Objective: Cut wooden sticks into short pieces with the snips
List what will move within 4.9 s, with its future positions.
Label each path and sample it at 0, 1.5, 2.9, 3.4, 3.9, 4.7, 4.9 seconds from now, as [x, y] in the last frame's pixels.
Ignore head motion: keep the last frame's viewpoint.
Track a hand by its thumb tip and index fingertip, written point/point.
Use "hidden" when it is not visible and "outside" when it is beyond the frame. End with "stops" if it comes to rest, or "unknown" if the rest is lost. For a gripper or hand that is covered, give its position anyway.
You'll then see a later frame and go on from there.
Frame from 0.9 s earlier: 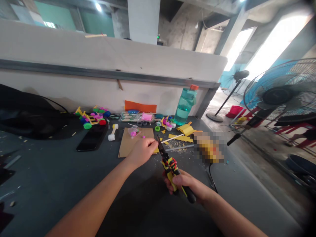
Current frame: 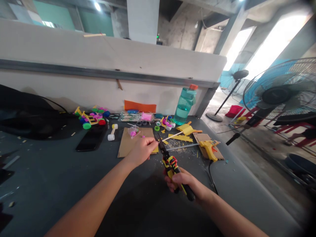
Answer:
right hand: [174, 178]/[167, 174] [174, 175]/[167, 172] [174, 173]/[169, 171] [176, 172]/[169, 172] [172, 178]/[170, 174] [174, 171]/[169, 172] [174, 170]/[169, 172]

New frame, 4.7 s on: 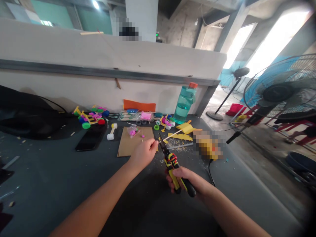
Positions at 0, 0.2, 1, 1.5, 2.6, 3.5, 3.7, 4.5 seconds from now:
long thin wooden stick: [171, 136] [170, 137] [171, 138] [172, 141] stops
right hand: [173, 170]/[168, 172] [173, 169]/[168, 171] [173, 174]/[168, 173] [170, 179]/[168, 176] [173, 175]/[169, 175] [173, 171]/[169, 175] stops

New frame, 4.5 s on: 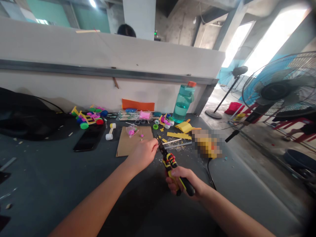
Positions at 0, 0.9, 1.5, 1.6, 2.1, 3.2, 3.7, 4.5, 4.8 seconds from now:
long thin wooden stick: [170, 142] [172, 141] [172, 137] [171, 138] [171, 140] [169, 130] stops
left hand: [157, 146]/[156, 150] [157, 144]/[154, 150] [156, 141]/[153, 150] [156, 141]/[153, 150] [158, 141]/[154, 151] [158, 141]/[158, 143] [156, 142]/[156, 146] [155, 146]/[155, 150] [155, 146]/[155, 149]
right hand: [173, 172]/[169, 174] [171, 172]/[168, 174] [171, 172]/[167, 173] [171, 172]/[167, 173] [172, 172]/[168, 173] [171, 170]/[173, 163] [169, 175]/[175, 164] [169, 179]/[174, 169] [166, 177]/[172, 166]

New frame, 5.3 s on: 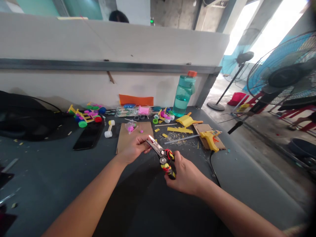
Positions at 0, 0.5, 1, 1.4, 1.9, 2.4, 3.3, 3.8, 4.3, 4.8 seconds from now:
left hand: [152, 142]/[152, 148] [151, 142]/[154, 145] [152, 143]/[153, 147] [152, 143]/[152, 148] [152, 140]/[150, 147] [152, 139]/[153, 140] stops

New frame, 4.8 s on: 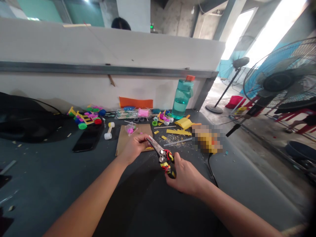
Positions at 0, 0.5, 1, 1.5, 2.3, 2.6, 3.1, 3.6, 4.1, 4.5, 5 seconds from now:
yellow and black snips: [165, 160] [165, 160] [165, 159] [171, 153] [165, 160] [165, 161] [172, 148] [170, 151] [161, 153] stops
short wooden stick piece: [148, 139] [148, 139] [149, 138] [150, 141] [148, 139] [148, 140] [138, 133] [139, 142] stops
left hand: [154, 144]/[153, 144] [154, 142]/[154, 144] [154, 142]/[153, 144] [153, 138]/[152, 145] [151, 140]/[152, 145] [150, 141]/[150, 147] [141, 131]/[141, 135] [138, 139]/[137, 137] [141, 139]/[135, 143] [142, 142]/[138, 147] [139, 145]/[136, 149]
right hand: [167, 174]/[173, 166] [164, 174]/[171, 163] [168, 173]/[172, 165] [170, 167]/[175, 159] [166, 177]/[171, 165] [166, 177]/[170, 165] [170, 159]/[179, 149] [183, 155]/[180, 147] [172, 162]/[169, 152] stops

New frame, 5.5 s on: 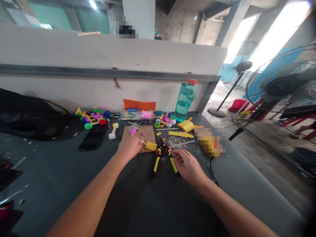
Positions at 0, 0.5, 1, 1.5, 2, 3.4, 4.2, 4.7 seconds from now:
short wooden stick piece: [141, 140] [140, 139] [138, 141] [139, 141] [151, 141] [168, 160] [176, 156] [175, 155]
short wooden stick piece: [144, 143] [142, 143] [139, 142] [141, 142] [152, 141] [169, 161] [177, 157] [176, 155]
left hand: [140, 144]/[138, 148] [140, 142]/[141, 139] [136, 137]/[135, 140] [140, 143]/[137, 147] [152, 143]/[149, 148] [170, 164]/[169, 163] [171, 154]/[173, 159] [177, 159]/[176, 165]
right hand: [177, 159]/[172, 153] [176, 159]/[172, 155] [175, 160]/[172, 155] [175, 160]/[172, 156] [176, 157]/[173, 151] [169, 162]/[168, 162] [180, 151]/[181, 152] [179, 151]/[177, 153]

